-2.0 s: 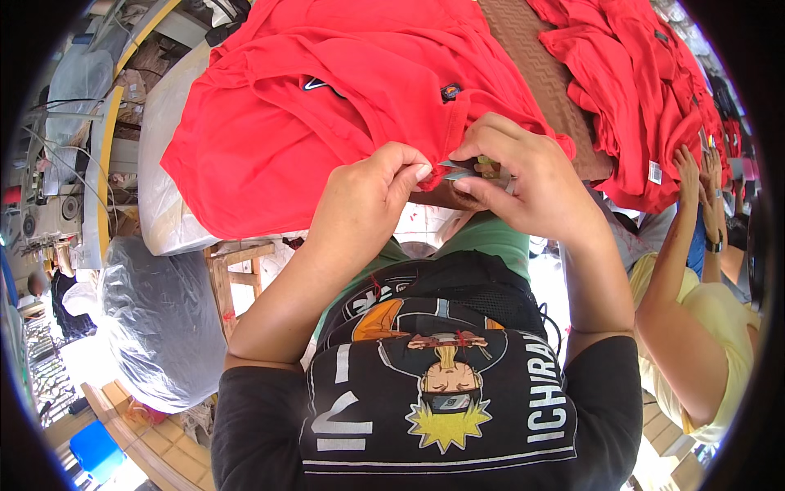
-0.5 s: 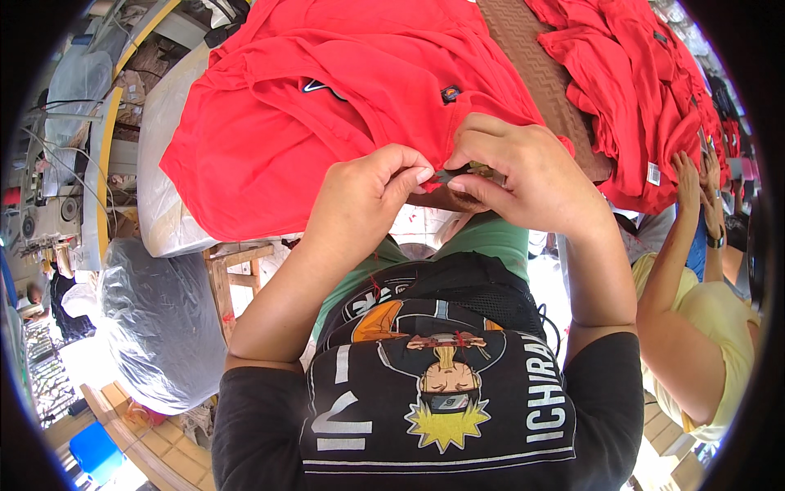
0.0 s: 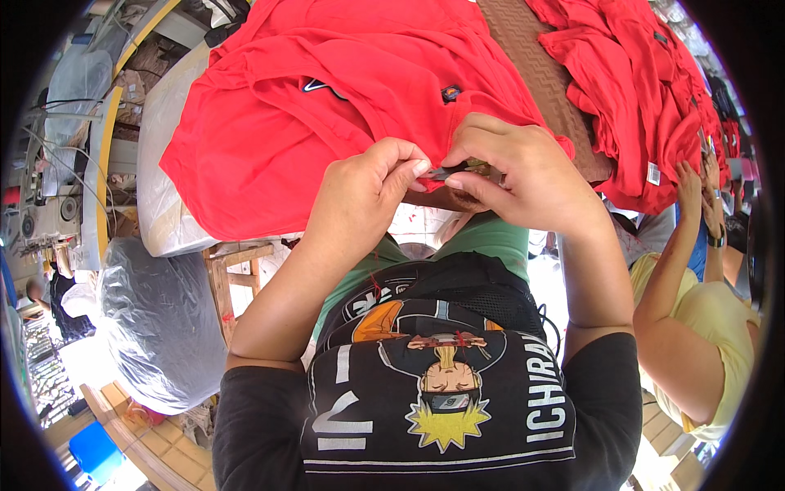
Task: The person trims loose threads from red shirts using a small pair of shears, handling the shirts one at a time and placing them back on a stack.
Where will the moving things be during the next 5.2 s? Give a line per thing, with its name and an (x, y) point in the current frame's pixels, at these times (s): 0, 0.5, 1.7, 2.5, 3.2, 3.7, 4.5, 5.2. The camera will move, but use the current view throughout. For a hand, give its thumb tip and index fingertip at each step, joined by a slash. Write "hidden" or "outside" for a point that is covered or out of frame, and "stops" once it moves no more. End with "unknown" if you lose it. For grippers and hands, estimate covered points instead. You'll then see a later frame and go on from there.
red shirt with chest print: (356, 129) (344, 124) (354, 126) (355, 126) (348, 132) (341, 108) (362, 93) (345, 128)
small thread shears: (464, 171) (516, 157) (490, 163) (468, 180) (495, 158) (459, 149) (568, 63) (591, 80)
left hand: (422, 163)/(418, 161) (327, 217)/(333, 206) (425, 195)/(429, 182) (421, 200)/(429, 187) (195, 255)/(260, 239) (373, 126)/(390, 66) (393, 91)/(423, 97) (603, 470)/(630, 456)
right hand: (458, 183)/(462, 167) (498, 175)/(506, 137) (469, 172)/(465, 144) (465, 191)/(461, 167) (477, 160)/(472, 144) (419, 148)/(424, 101) (537, 41)/(538, 60) (572, 71)/(572, 65)

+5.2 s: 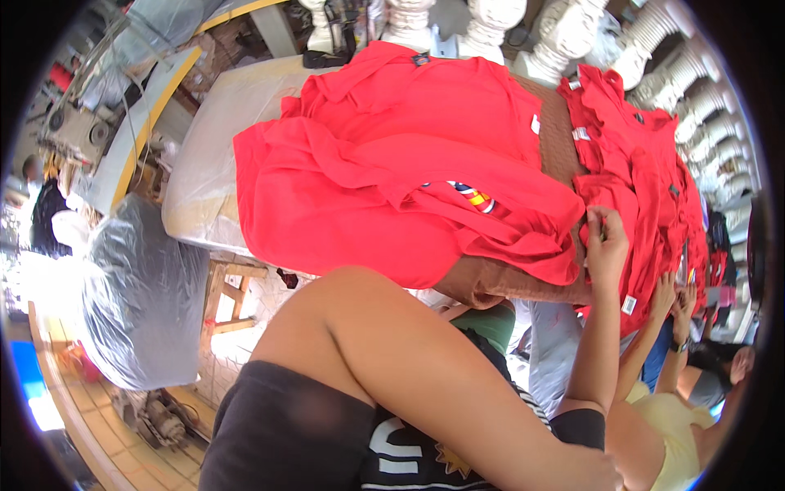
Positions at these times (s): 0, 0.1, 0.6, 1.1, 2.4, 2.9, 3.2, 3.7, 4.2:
red shirt with chest print: (399, 203) (400, 199) (404, 190) (416, 199) (460, 233) (461, 224) stops
small thread shears: (602, 228) (587, 226) (464, 188) (569, 175) (576, 263) (516, 275) (522, 280) (547, 269) (520, 281)
left hand: outside outside outside (355, 180)/(379, 154) (443, 236)/(446, 225) (481, 270)/(496, 253) (481, 276)/(491, 251) (486, 291)/(495, 247) (487, 277)/(498, 255)
right hand: (591, 218)/(593, 213) (573, 212)/(575, 206) (463, 194)/(465, 160) (546, 162)/(551, 147) (554, 251)/(555, 240) (489, 271)/(489, 267) (500, 275)/(498, 277) (522, 263)/(522, 255) (508, 277)/(512, 268)

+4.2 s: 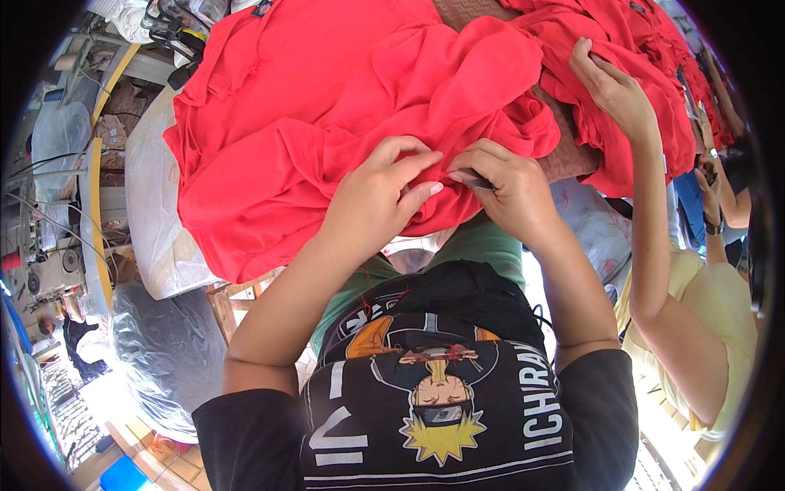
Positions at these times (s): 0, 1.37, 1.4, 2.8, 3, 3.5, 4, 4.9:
red shirt with chest print: (368, 147) (366, 147) (365, 147) (359, 159) (360, 158) (358, 141) (359, 150) (350, 98)
small thread shears: (478, 180) (459, 179) (459, 179) (479, 189) (498, 180) (491, 183) (639, 89) (499, 165)
left hand: (431, 193)/(434, 161) (429, 169)/(424, 166) (429, 169)/(424, 166) (407, 210)/(399, 202) (368, 240)/(365, 233) (332, 225)/(338, 189) (251, 165)/(246, 139) (282, 198)/(272, 167)
right hand: (461, 181)/(460, 168) (453, 195)/(453, 174) (452, 195)/(452, 174) (444, 205)/(454, 203) (458, 190)/(468, 191) (456, 196)/(465, 193) (581, 63)/(586, 72) (461, 176)/(459, 161)

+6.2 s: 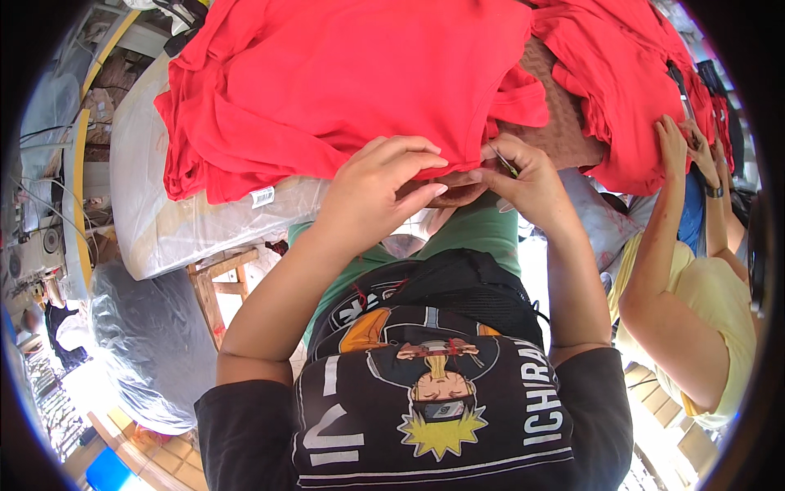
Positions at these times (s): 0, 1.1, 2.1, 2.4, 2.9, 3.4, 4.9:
red shirt with chest print: (368, 86) (372, 65) (370, 68) (367, 65) (384, 69) (386, 49) (364, 93)
small thread shears: (508, 166) (510, 143) (513, 155) (496, 156) (516, 174) (460, 169) (469, 193)
left hand: (433, 186)/(436, 165) (456, 151)/(455, 133) (455, 135)/(455, 129) (467, 139)/(466, 138) (420, 165)/(410, 150) (415, 150)/(414, 141) (416, 218)/(419, 204)
right hand: (474, 173)/(477, 165) (480, 140)/(471, 151) (511, 167)/(512, 142) (497, 169)/(498, 146) (491, 182)/(495, 148) (467, 179)/(469, 154) (472, 204)/(462, 177)

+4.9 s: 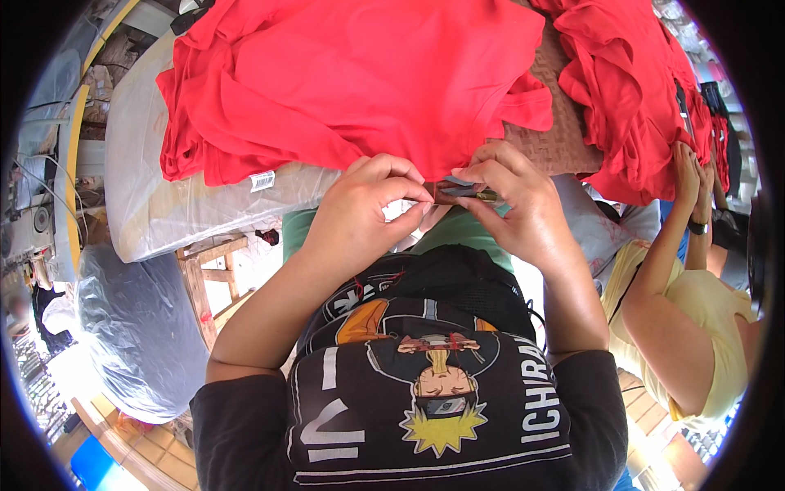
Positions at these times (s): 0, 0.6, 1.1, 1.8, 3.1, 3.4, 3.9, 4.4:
red shirt with chest print: (374, 83) (371, 76) (368, 63) (325, 70) (345, 47) (346, 39) (347, 21) (354, 38)
small thread shears: (472, 190) (487, 167) (483, 128) (477, 83) (477, 87) (486, 79) (491, 64) (493, 82)
left hand: (418, 212)/(421, 198) (393, 184)/(379, 202) (403, 124)/(402, 109) (441, 121)/(415, 68) (141, 234)/(137, 239) (194, 235)/(210, 211) (187, 178)/(198, 152) (239, 227)/(241, 222)
right hand: (474, 201)/(467, 175) (485, 175)/(485, 153) (710, 116)/(707, 89) (450, 81)/(448, 74) (466, 81)/(462, 76) (477, 73)/(476, 70) (479, 64)/(480, 60) (457, 72)/(446, 66)

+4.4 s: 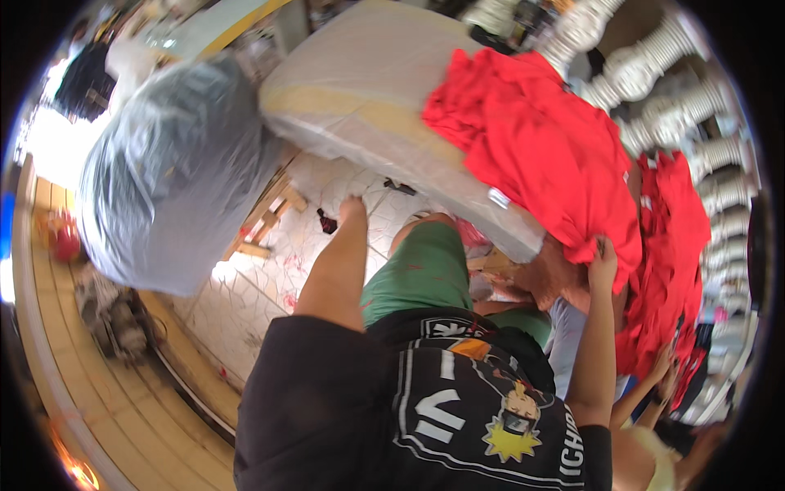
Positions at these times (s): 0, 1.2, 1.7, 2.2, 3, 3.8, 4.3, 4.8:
red shirt with chest print: (558, 166) (644, 184) (644, 184) (619, 188) (628, 189) (591, 199) (605, 196) (678, 156)
small thread shears: (602, 249) hidden (676, 227) (678, 255) stops
left hand: (335, 191)/(336, 189) (637, 339)/(643, 329) (619, 242)/(616, 231) (594, 151)/(602, 133) (585, 53)/(576, 35) (598, 399)/(589, 393) (540, 150)/(542, 113) unknown
right hand: (584, 230)/(582, 222) (656, 423)/(649, 419) (631, 241)/(632, 235) (600, 236)/(612, 222) (610, 247)/(626, 234) (614, 255)/(610, 253) (601, 269)/(603, 272) (731, 231)/(727, 217)

